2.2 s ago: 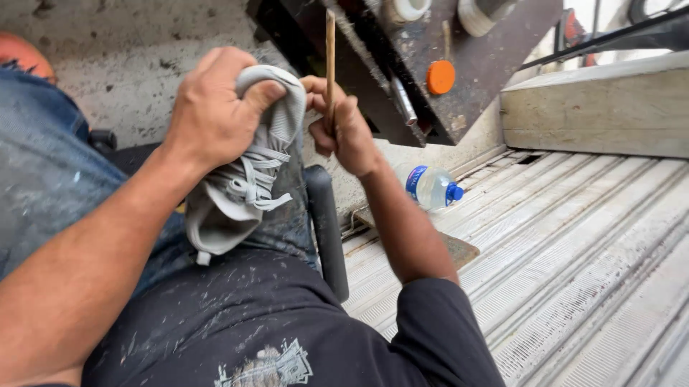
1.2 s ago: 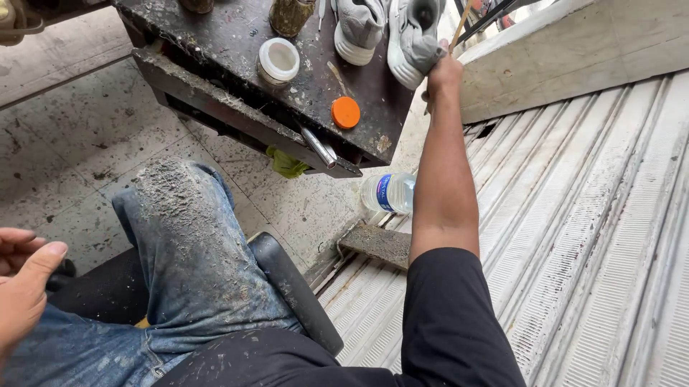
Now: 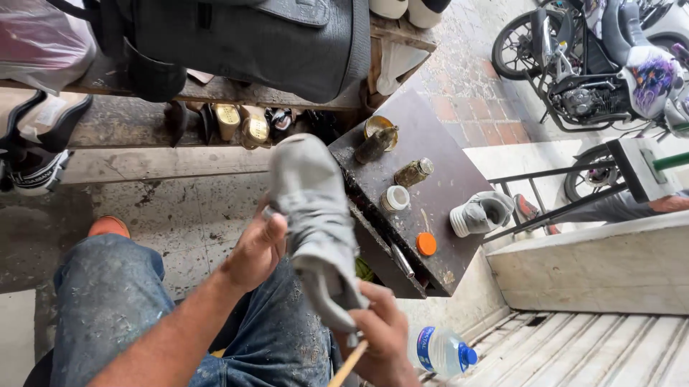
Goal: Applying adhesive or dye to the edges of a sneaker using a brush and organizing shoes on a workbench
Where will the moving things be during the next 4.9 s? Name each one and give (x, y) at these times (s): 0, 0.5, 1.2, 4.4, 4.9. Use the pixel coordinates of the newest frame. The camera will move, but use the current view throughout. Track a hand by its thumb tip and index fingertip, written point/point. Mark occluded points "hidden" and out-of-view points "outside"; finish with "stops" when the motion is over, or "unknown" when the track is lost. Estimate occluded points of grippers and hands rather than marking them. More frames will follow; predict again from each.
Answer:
grey mesh sneaker: (318, 226) (282, 301) (276, 308) (291, 300) (287, 302)
wooden-handled brush: (349, 363) (350, 263) (354, 259) (365, 261) (365, 264)
left hand: (283, 219)/(295, 190) (297, 280)/(289, 237) (318, 245)/(302, 245) unknown
right hand: (336, 317)/(346, 312) (317, 291)/(344, 248) (312, 279)/(332, 255) (329, 273)/(334, 259) (329, 276)/(334, 262)

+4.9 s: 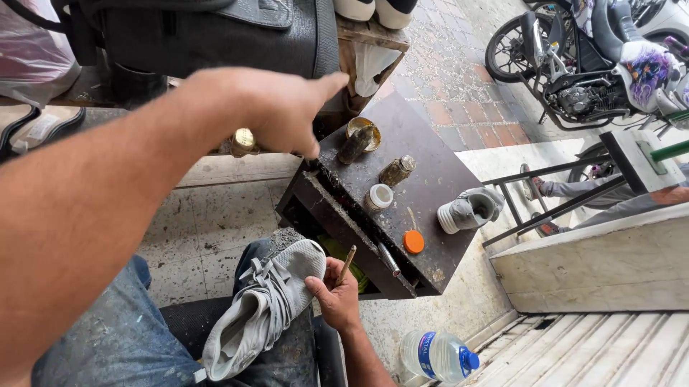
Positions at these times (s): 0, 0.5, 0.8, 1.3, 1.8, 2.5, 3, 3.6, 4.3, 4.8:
grey mesh sneaker: (265, 306) (267, 305) (267, 318) (251, 305) (249, 306) (248, 302) (247, 301) (249, 305) (255, 311) (257, 311)
wooden-handled brush: (346, 267) (349, 271) (354, 273) (355, 263) (410, 198) (430, 197) (427, 209) (426, 224) (362, 255) (357, 263)
left hand: (311, 153)/(342, 71) (316, 197)/(307, 177) (311, 259)/(296, 248) (302, 249)/(294, 247) (294, 253)/(283, 250) (294, 251)/(281, 247) (297, 249)/(281, 244) (298, 250)/(280, 248) stops
right hand: (308, 279)/(314, 265) (310, 285)/(320, 268) (309, 289)/(320, 271) (331, 265)/(323, 270) (401, 201)/(394, 207) (406, 195)/(410, 196) (410, 195)/(414, 204) (398, 216)/(407, 215) (326, 243)/(333, 245) (323, 247)/(326, 253)

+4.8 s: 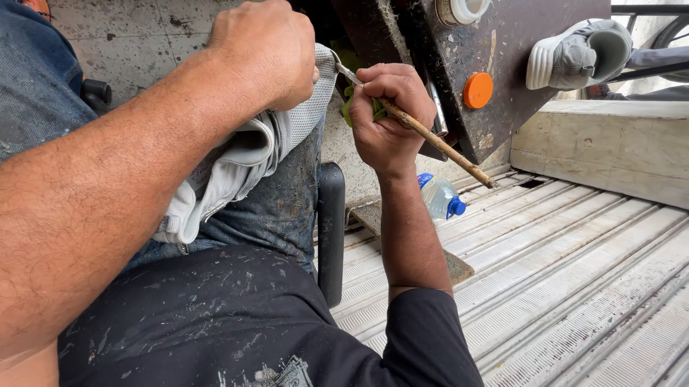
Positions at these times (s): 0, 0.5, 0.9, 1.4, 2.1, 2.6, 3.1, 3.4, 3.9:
grey mesh sneaker: (250, 148) (253, 151) (252, 152) (254, 151) (255, 147) (253, 148) (267, 153) (273, 156) (286, 155)
wooden-handled brush: (415, 124) (413, 113) (410, 128) (413, 111) (404, 138) (399, 141) (409, 59) (383, 59) (378, 62)
left hand: (317, 77)/(290, 51) (313, 73)/(293, 58) (320, 80)/(297, 55) (325, 79)/(296, 54) (321, 78)/(295, 57) (326, 80)/(299, 59) (332, 93)/(313, 52) (342, 97)/(319, 55) (355, 96)/(317, 71)
right hand: (362, 82)/(367, 95) (360, 69)/(363, 85) (363, 86)/(365, 97) (360, 69)/(367, 84) (365, 90)/(361, 115) (361, 93)/(358, 113) (376, 67)/(339, 71) (354, 75)/(332, 86) (352, 80)/(350, 90)

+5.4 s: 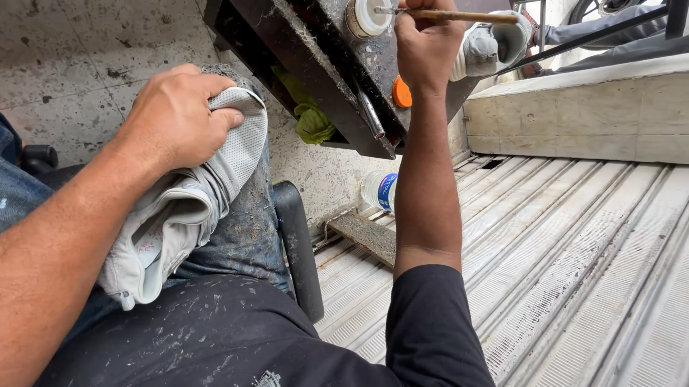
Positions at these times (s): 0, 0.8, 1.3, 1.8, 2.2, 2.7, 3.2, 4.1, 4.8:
grey mesh sneaker: (194, 199) (194, 198) (201, 199) (201, 201) (205, 203) (208, 202) (206, 202) (202, 195) (198, 195)
wooden-handled brush: (447, 15) (454, 56) (361, 131) (335, 132) (333, 136) (344, 133) (335, 123) (316, 63) (320, 61)
left hand: (239, 114)/(239, 102) (239, 116)/(208, 89) (239, 117)/(216, 97) (243, 119)/(217, 97) (240, 117)/(219, 98) (243, 120)/(220, 100) (242, 119)/(221, 99) (246, 121)/(222, 102) (247, 124)/(217, 104)
right hand: (403, 14)/(405, 9) (433, 32)/(441, 48) (301, 115)/(314, 116) (282, 107)/(282, 118) (280, 113)/(276, 119) (293, 113)/(292, 120) (284, 108)/(280, 114) (274, 84)/(268, 80) (276, 96)/(279, 75)

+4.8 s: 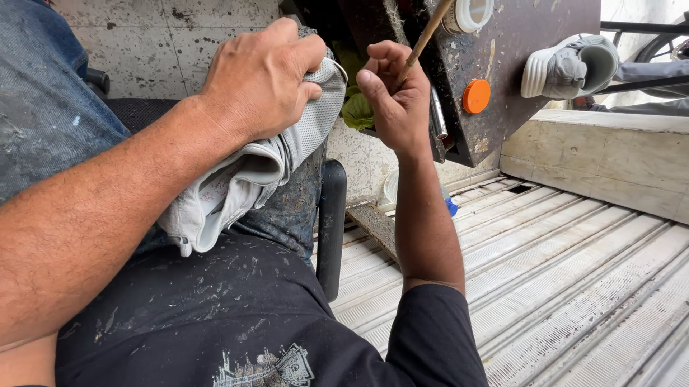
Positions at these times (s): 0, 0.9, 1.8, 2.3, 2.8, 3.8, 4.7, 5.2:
wooden-handled brush: (418, 48) (343, 71) (340, 67) (342, 71) (346, 70) (341, 72) (490, 123) (414, 165)
left hand: (321, 95)/(299, 69) (336, 82)/(301, 61) (340, 84)/(301, 55) (340, 80)/(298, 52) (342, 85)/(295, 56) (338, 85)/(301, 46) (316, 92)/(286, 67) (312, 92)/(296, 69)
right hand: (363, 74)/(371, 53) (352, 109)/(352, 88) (358, 109)/(369, 117) (347, 107)/(359, 121) (347, 109)/(346, 102) (363, 112)/(368, 107) (445, 120)/(442, 116) (381, 137)/(390, 145)

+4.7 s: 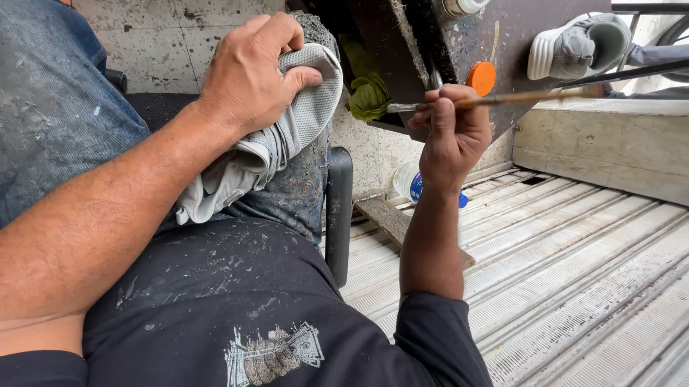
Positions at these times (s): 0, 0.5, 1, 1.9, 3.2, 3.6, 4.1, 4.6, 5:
grey mesh sneaker: (264, 142) (266, 151) (269, 153) (269, 152) (270, 152) (271, 151) (271, 146) (290, 143) (289, 146)
wooden-handled brush: (490, 100) (414, 140) (397, 122) (417, 112) (416, 120) (403, 119) (425, 79) (368, 68) (365, 71)
left hand: (319, 78)/(290, 53) (315, 78)/(300, 55) (312, 78)/(302, 55) (315, 76)/(305, 54) (319, 78)/(306, 55) (319, 79)/(305, 54) (326, 82)/(303, 61) (342, 82)/(320, 70) (348, 79)/(318, 70)
right hand: (445, 99)/(442, 95) (380, 114)/(390, 122) (364, 92)/(370, 102) (374, 82)/(384, 95) (376, 90)/(384, 105) (368, 87)/(374, 100) (391, 97)/(386, 91) (351, 74)/(347, 82) (349, 76)/(350, 83)

